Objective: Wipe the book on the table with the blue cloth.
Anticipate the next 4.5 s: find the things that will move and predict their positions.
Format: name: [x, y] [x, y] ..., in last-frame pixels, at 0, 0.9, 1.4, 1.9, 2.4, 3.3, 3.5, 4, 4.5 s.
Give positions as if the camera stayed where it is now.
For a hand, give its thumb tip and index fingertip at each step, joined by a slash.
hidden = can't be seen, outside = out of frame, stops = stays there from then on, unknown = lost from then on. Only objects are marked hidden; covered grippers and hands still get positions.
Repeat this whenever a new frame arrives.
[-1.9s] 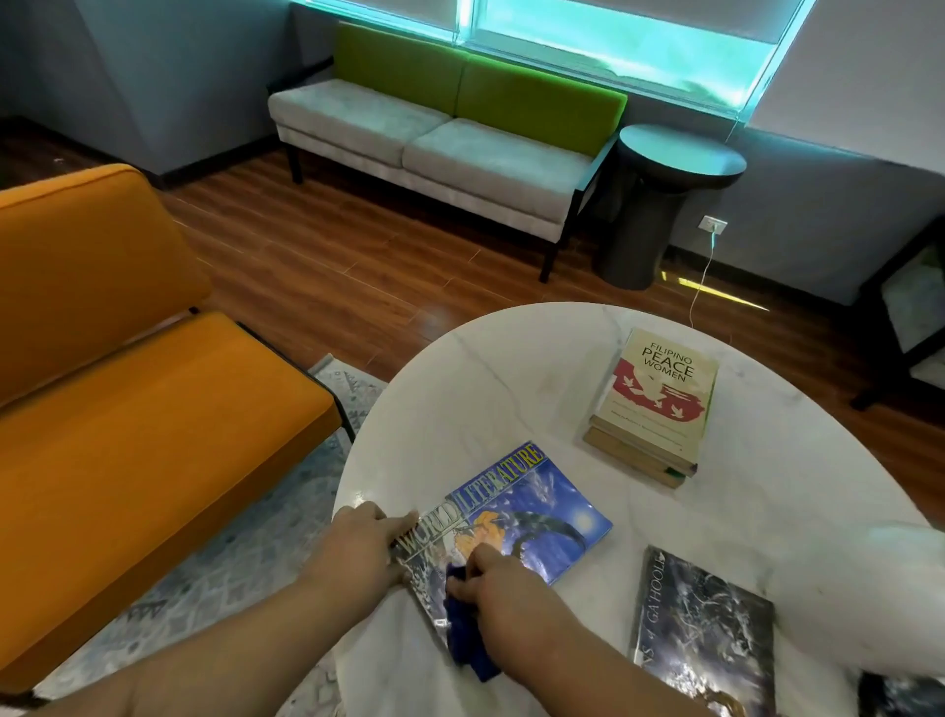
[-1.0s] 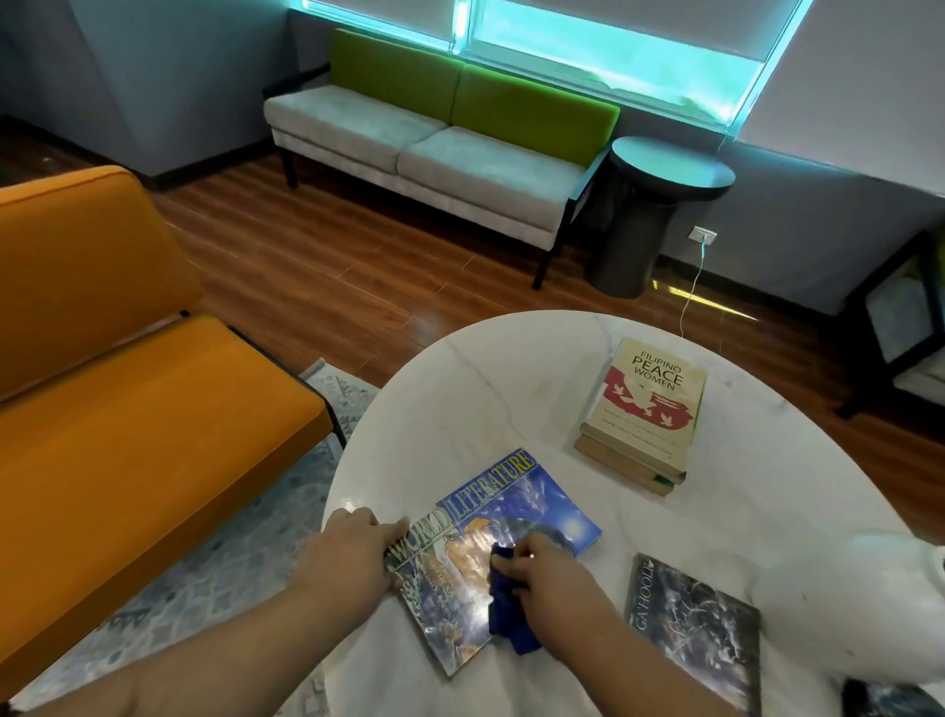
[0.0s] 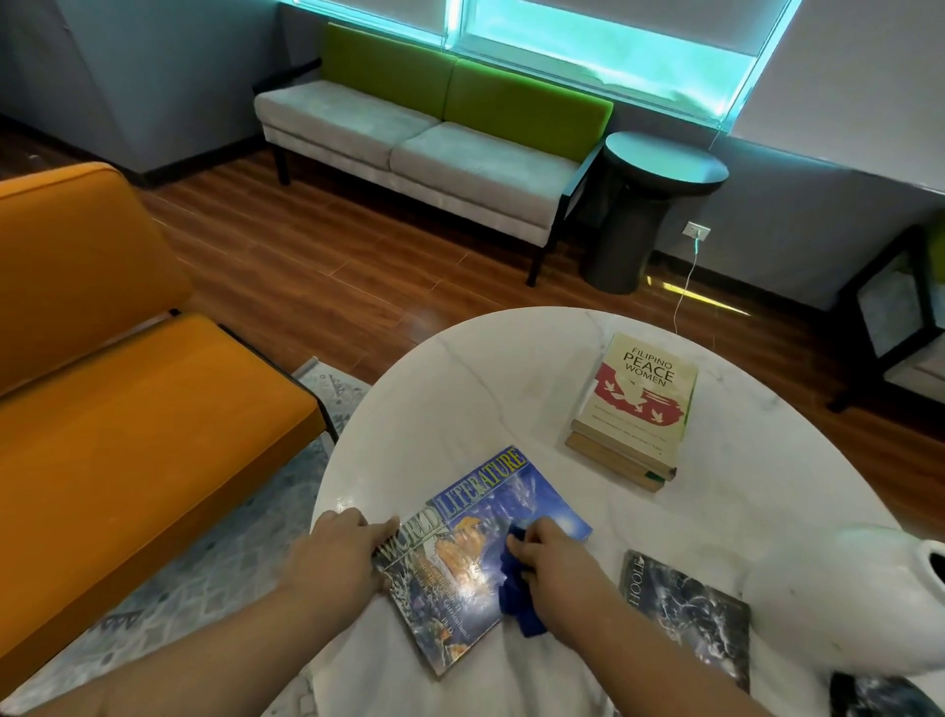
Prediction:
blue cloth: [517, 588] [529, 576] [493, 620] [554, 565] [540, 562] [542, 534] [533, 532] [535, 521] [539, 500]
right hand: [522, 558]/[493, 539] [532, 545]/[518, 522] [494, 587]/[467, 571] [555, 532]/[529, 528] [545, 532]/[522, 516] [542, 499]/[521, 489] [535, 493]/[521, 481] [512, 477]/[521, 474] [535, 469]/[507, 466]

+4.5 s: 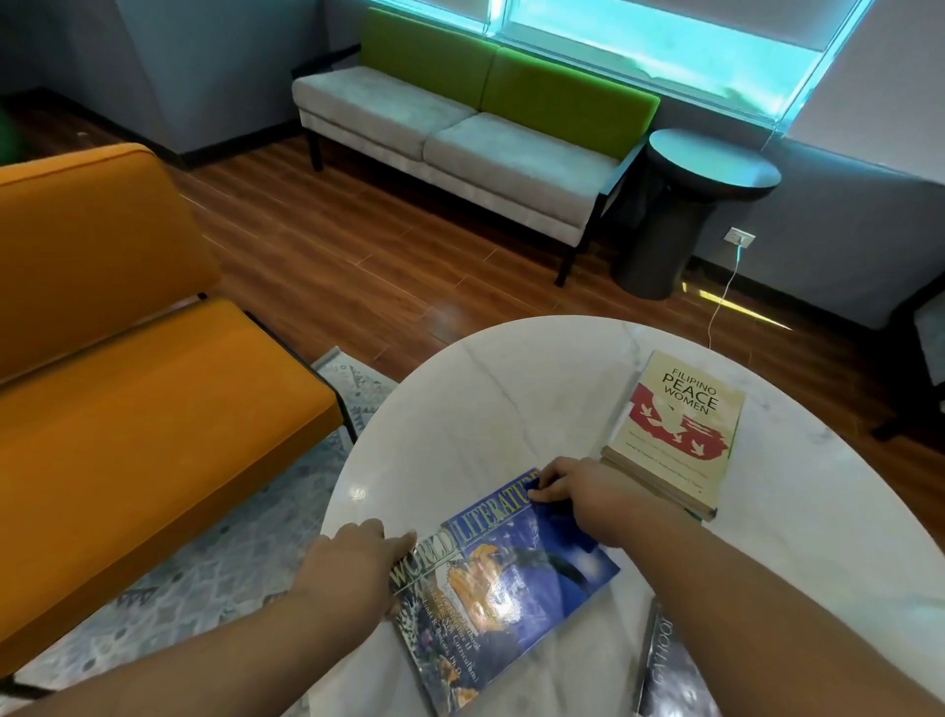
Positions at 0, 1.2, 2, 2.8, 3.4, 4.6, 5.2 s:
blue cloth: [561, 529] [554, 588] [523, 622] [527, 585] [528, 579] [520, 595] [522, 657]
right hand: [558, 496]/[528, 489] [557, 551]/[529, 538] [529, 585]/[488, 557] [534, 537]/[506, 501] [512, 519]/[494, 479] [524, 555]/[494, 528] [525, 615]/[488, 604]

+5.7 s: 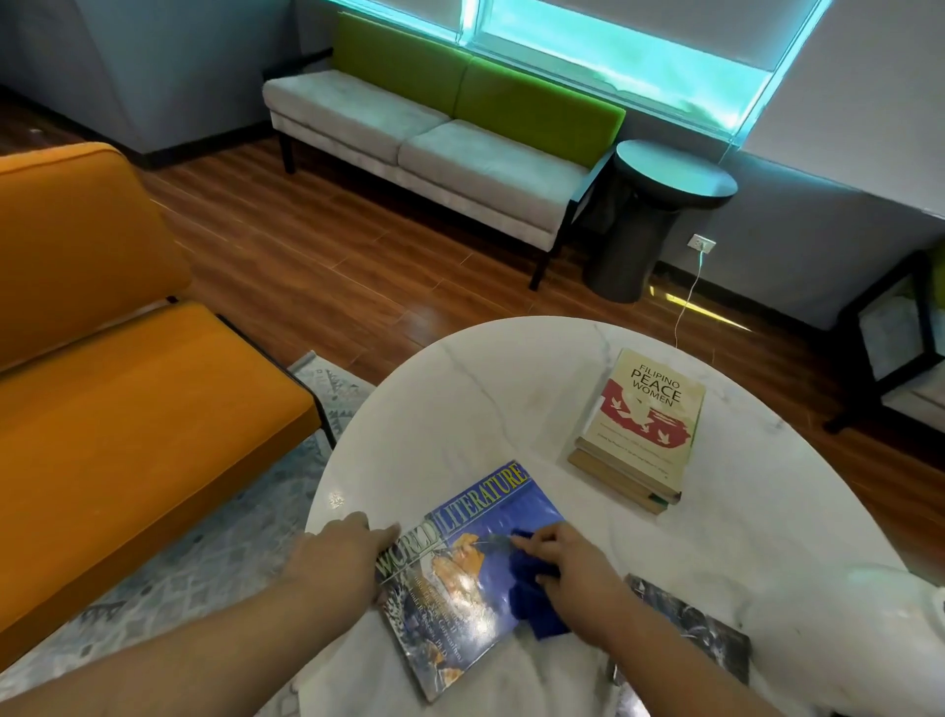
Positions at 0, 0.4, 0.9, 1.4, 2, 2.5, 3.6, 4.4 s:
blue cloth: [532, 593] [522, 563] [498, 577] [492, 574] [495, 577] [462, 608] [446, 641] [408, 631]
left hand: [392, 569]/[406, 501] [392, 570]/[406, 501] [388, 574]/[405, 505] [388, 573]/[405, 505] [389, 574]/[405, 505] [384, 572]/[403, 508] [379, 586]/[376, 553] [365, 573]/[371, 561]
right hand: [546, 565]/[513, 537] [526, 527]/[496, 504] [485, 519]/[463, 477] [486, 526]/[459, 509] [495, 526]/[458, 512] [461, 572]/[430, 559] [428, 622]/[412, 599] [401, 605]/[370, 565]

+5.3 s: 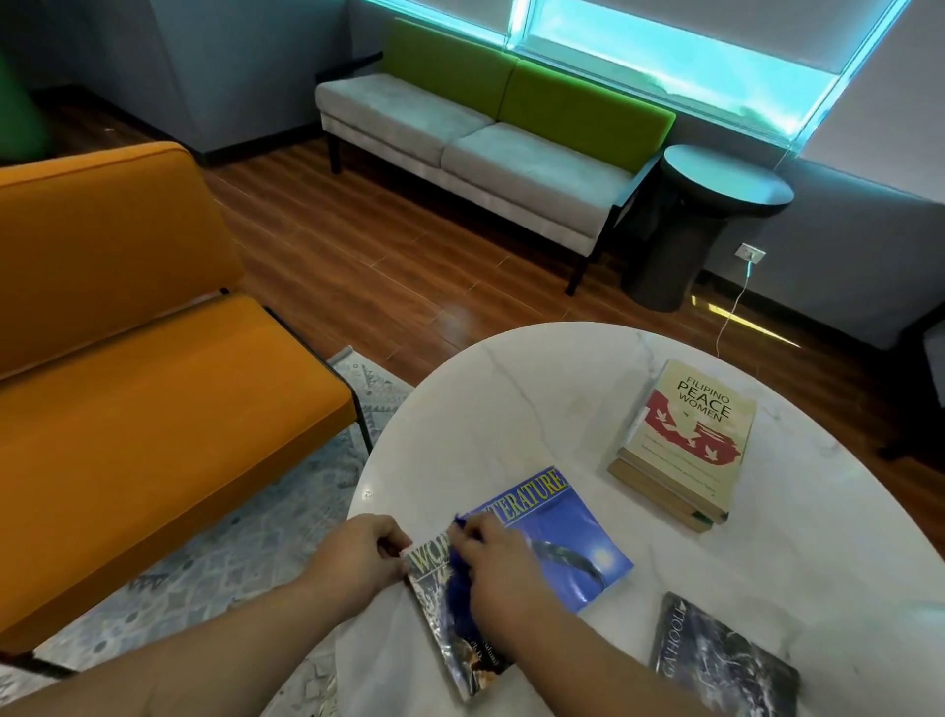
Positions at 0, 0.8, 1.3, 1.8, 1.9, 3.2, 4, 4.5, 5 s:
blue cloth: [461, 602] [451, 620] [559, 576] [566, 566] [534, 581] [619, 596] [602, 698] [704, 606] [723, 543]
blue World Literature book: [515, 569] [516, 569] [510, 575] [511, 572] [510, 572] [510, 577] [585, 498] [692, 459] [716, 415]
left hand: [408, 566]/[411, 553] [407, 569]/[409, 555] [409, 566]/[410, 553] [407, 569]/[410, 556] [408, 569]/[409, 555] [446, 603]/[419, 544] [498, 481]/[508, 478] [619, 476]/[623, 474] [622, 426]/[626, 430]
right hand: [456, 576]/[444, 530] [452, 602]/[431, 559] [580, 527]/[569, 490] [586, 542]/[571, 496] [548, 544]/[535, 509] [631, 589]/[611, 558] [579, 607]/[567, 604] [715, 543]/[719, 528] [742, 488]/[748, 469]

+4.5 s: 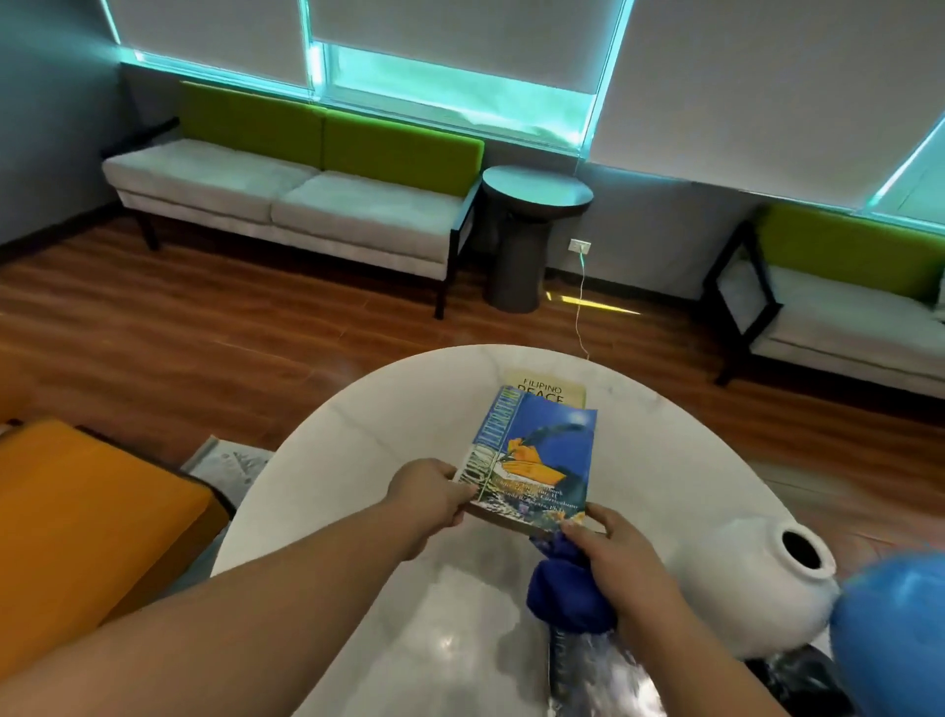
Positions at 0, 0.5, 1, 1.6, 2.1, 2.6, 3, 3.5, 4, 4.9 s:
blue cloth: [569, 590] [581, 521] [584, 535] outside outside outside outside outside outside [519, 715]
blue World Literature book: [527, 458] [545, 410] stops
dark Guardians of Ga'Hoole book: [600, 674] [600, 674] [600, 674] [600, 674] [600, 674] [512, 675] [474, 644] stops
left hand: [469, 497]/[471, 494] [469, 446]/[478, 446] [462, 468]/[495, 458] [489, 665]/[508, 648] outside/[539, 692] [462, 694]/[485, 672] [413, 688]/[419, 595] [424, 708]/[435, 606] stops
right hand: [563, 528]/[567, 511] [581, 467]/[585, 447] [585, 476]/[590, 460] [683, 703]/[671, 709] outside outside/[588, 698] [556, 674]/[547, 652] [530, 698]/[501, 681] [518, 693]/[516, 704] [501, 699]/[525, 696]

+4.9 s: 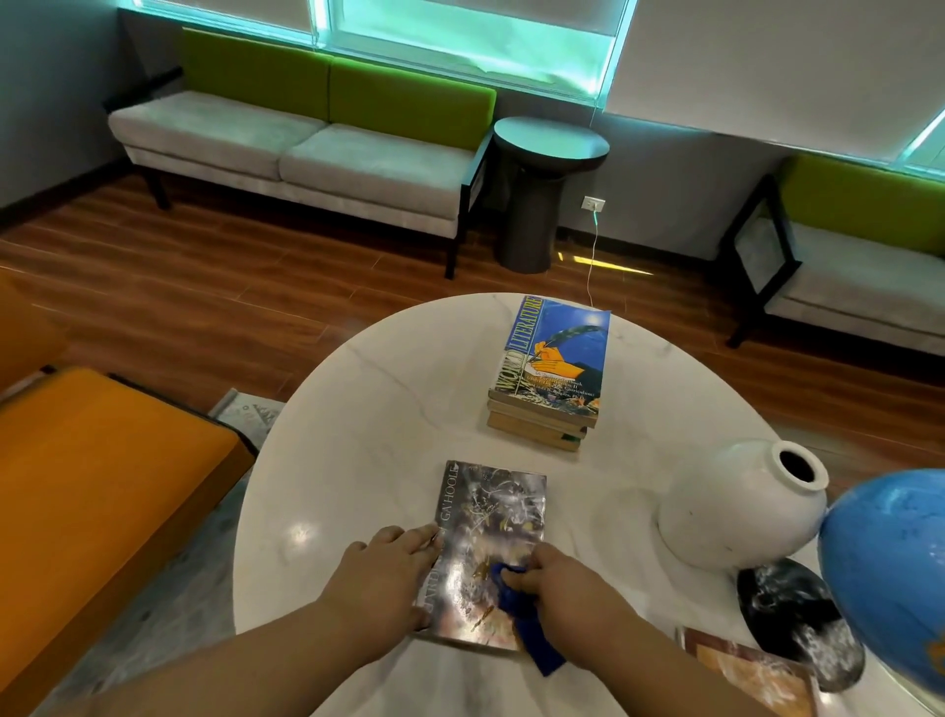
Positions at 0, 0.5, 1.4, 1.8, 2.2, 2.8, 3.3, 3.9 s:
blue cloth: [526, 615] [513, 608] [530, 660] [542, 635] [519, 646] [519, 659] [530, 669] [473, 659]
right hand: [510, 602]/[532, 600] [501, 583]/[500, 589] [532, 628]/[498, 607] [524, 616]/[555, 625] [500, 606]/[514, 607] [498, 629]/[518, 617] [525, 660]/[522, 641] [447, 645]/[471, 626]

